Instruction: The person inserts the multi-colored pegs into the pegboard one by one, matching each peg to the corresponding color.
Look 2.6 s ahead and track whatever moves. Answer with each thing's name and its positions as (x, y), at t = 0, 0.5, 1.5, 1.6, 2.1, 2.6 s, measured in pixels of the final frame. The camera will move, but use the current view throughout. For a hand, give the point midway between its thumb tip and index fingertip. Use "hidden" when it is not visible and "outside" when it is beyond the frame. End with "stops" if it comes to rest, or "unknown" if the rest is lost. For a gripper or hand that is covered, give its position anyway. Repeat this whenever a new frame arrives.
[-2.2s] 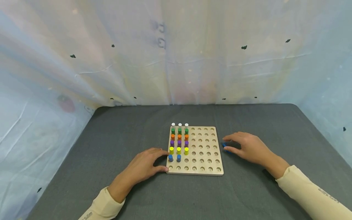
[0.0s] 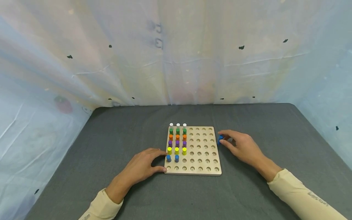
blue cylindrical peg: (221, 138) (219, 138) (198, 150) (196, 150) (188, 153) (186, 156)
right hand: (218, 139) (216, 140) (195, 150) (194, 150) (186, 153) (183, 157)

